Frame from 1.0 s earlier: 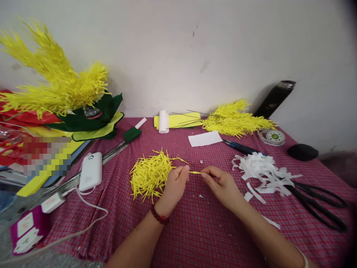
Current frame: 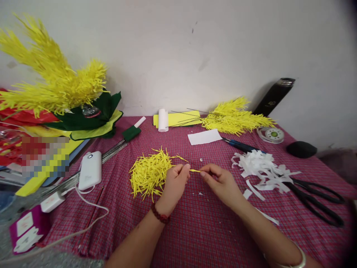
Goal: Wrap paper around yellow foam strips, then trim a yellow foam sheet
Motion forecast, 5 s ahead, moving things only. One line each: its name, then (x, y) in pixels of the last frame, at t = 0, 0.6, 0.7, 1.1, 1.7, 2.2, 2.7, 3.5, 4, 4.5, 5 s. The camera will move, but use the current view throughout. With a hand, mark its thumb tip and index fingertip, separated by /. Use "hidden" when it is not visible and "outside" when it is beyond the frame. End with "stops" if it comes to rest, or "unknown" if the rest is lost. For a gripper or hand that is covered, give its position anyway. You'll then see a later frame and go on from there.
thin twisted yellow strip: (195, 171) (196, 170) (196, 170) (198, 170) (197, 170) (199, 170) (198, 175) (196, 178) (199, 175) (202, 176) (198, 179)
left hand: (189, 164)/(187, 177) (191, 167)/(188, 176) (192, 167)/(189, 176) (193, 168)/(190, 176) (192, 168)/(191, 175) (193, 169)/(196, 172) (196, 167)/(195, 181) (195, 166)/(195, 182) (199, 169)/(196, 182) (202, 175)/(200, 183) (202, 175)/(201, 177)
right hand: (203, 172)/(199, 176) (203, 172)/(202, 176) (203, 172)/(202, 176) (205, 171)/(203, 176) (204, 172)/(204, 177) (208, 172)/(207, 176) (204, 176)/(203, 181) (201, 174)/(204, 184) (201, 175)/(202, 181) (202, 172)/(211, 185) (202, 171)/(193, 171)

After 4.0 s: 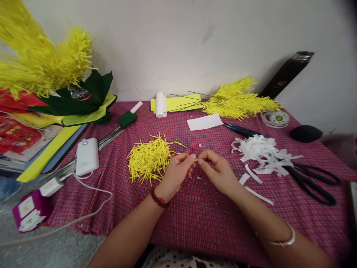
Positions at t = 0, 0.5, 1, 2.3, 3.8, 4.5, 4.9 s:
thin twisted yellow strip: (197, 160) (200, 160) (195, 164) (206, 164) (199, 153) (193, 161) (199, 165)
left hand: (197, 154)/(193, 166) (200, 159)/(197, 167) (200, 159)/(199, 162) (209, 172)/(205, 174) (204, 163)/(204, 163) (195, 154)/(191, 164) (199, 159)/(195, 168)
right hand: (199, 159)/(200, 166) (200, 156)/(209, 169) (200, 156)/(191, 156) (204, 152)/(208, 157) (199, 157)/(192, 159) (196, 161)/(197, 167) (200, 168)/(199, 169)

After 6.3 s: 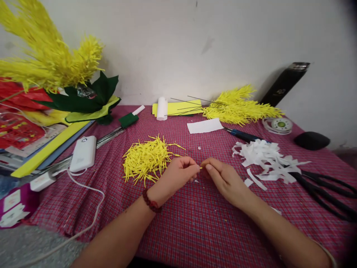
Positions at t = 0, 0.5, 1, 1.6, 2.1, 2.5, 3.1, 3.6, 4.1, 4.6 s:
left hand: (199, 168)/(197, 174) (203, 174)/(201, 179) (200, 173)/(202, 175) (192, 155)/(195, 160) (202, 167)/(201, 177) (203, 168)/(202, 178) (196, 156)/(201, 175) (201, 167)/(200, 176) (198, 158)/(201, 175) (202, 170)/(200, 179)
right hand: (204, 166)/(201, 174) (207, 173)/(210, 180) (204, 165)/(209, 176) (204, 167)/(207, 171) (205, 165)/(205, 171) (204, 165)/(208, 177) (204, 168)/(206, 172) stops

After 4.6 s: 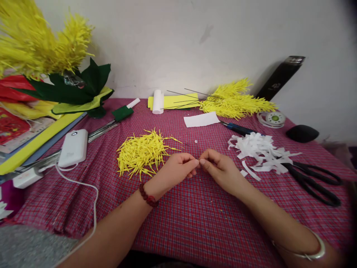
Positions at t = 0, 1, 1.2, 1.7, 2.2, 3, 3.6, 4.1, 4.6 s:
thin twisted yellow strip: (199, 162) (190, 167) (190, 167) (202, 166) (197, 170) (208, 165) (207, 151) (194, 168) (193, 162)
left hand: (199, 162)/(196, 171) (195, 165)/(193, 174) (195, 167)/(193, 175) (200, 167)/(197, 176) (205, 159)/(207, 169) (209, 173)/(213, 182) (208, 165)/(209, 176) (199, 153)/(182, 169) (195, 149)/(184, 167)
right hand: (201, 160)/(203, 166) (201, 163)/(198, 168) (201, 164)/(199, 171) (203, 164)/(205, 168) (202, 158)/(191, 158) (206, 152)/(209, 160) (202, 156)/(197, 160) (194, 173)/(202, 180) (199, 164)/(203, 174)

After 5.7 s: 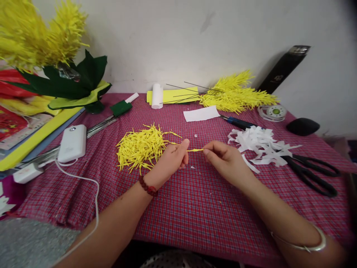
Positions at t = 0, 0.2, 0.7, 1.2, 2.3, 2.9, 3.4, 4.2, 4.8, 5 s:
left hand: (190, 138)/(187, 162) (193, 142)/(189, 160) (195, 146)/(192, 159) (193, 144)/(192, 158) (199, 150)/(196, 155) (200, 157)/(198, 159) (197, 156)/(196, 156) (194, 144)/(191, 159) (193, 142)/(195, 158) (198, 147)/(195, 161)
right hand: (204, 150)/(204, 157) (204, 151)/(203, 157) (204, 150)/(205, 157) (205, 149)/(206, 154) (198, 156)/(202, 164) (203, 153)/(201, 157) stops

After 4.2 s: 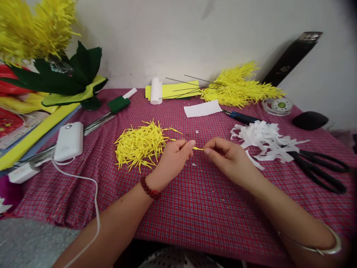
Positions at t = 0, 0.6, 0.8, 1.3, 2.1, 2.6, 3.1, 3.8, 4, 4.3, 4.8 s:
thin twisted yellow strip: (197, 149) (197, 150) (197, 154) (200, 149) (202, 145) (196, 163) (204, 155) (205, 153) (196, 157) (202, 161) (208, 156)
left hand: (195, 140)/(192, 156) (195, 138)/(197, 155) (199, 143)/(196, 158) (199, 145)/(197, 157) (204, 149)/(200, 153) (202, 159)/(198, 162) (204, 156)/(201, 163) (205, 155)/(203, 162) (204, 153)/(203, 158) (210, 155)/(209, 161) (213, 162)/(212, 167)
right hand: (205, 149)/(207, 156) (206, 148)/(207, 153) (205, 150)/(205, 154) (206, 149)/(206, 153) (197, 158)/(202, 164) (204, 152)/(203, 154) (205, 152)/(208, 158) (207, 144)/(208, 157) (204, 146)/(194, 144) (204, 147)/(199, 150) (205, 145)/(210, 154)

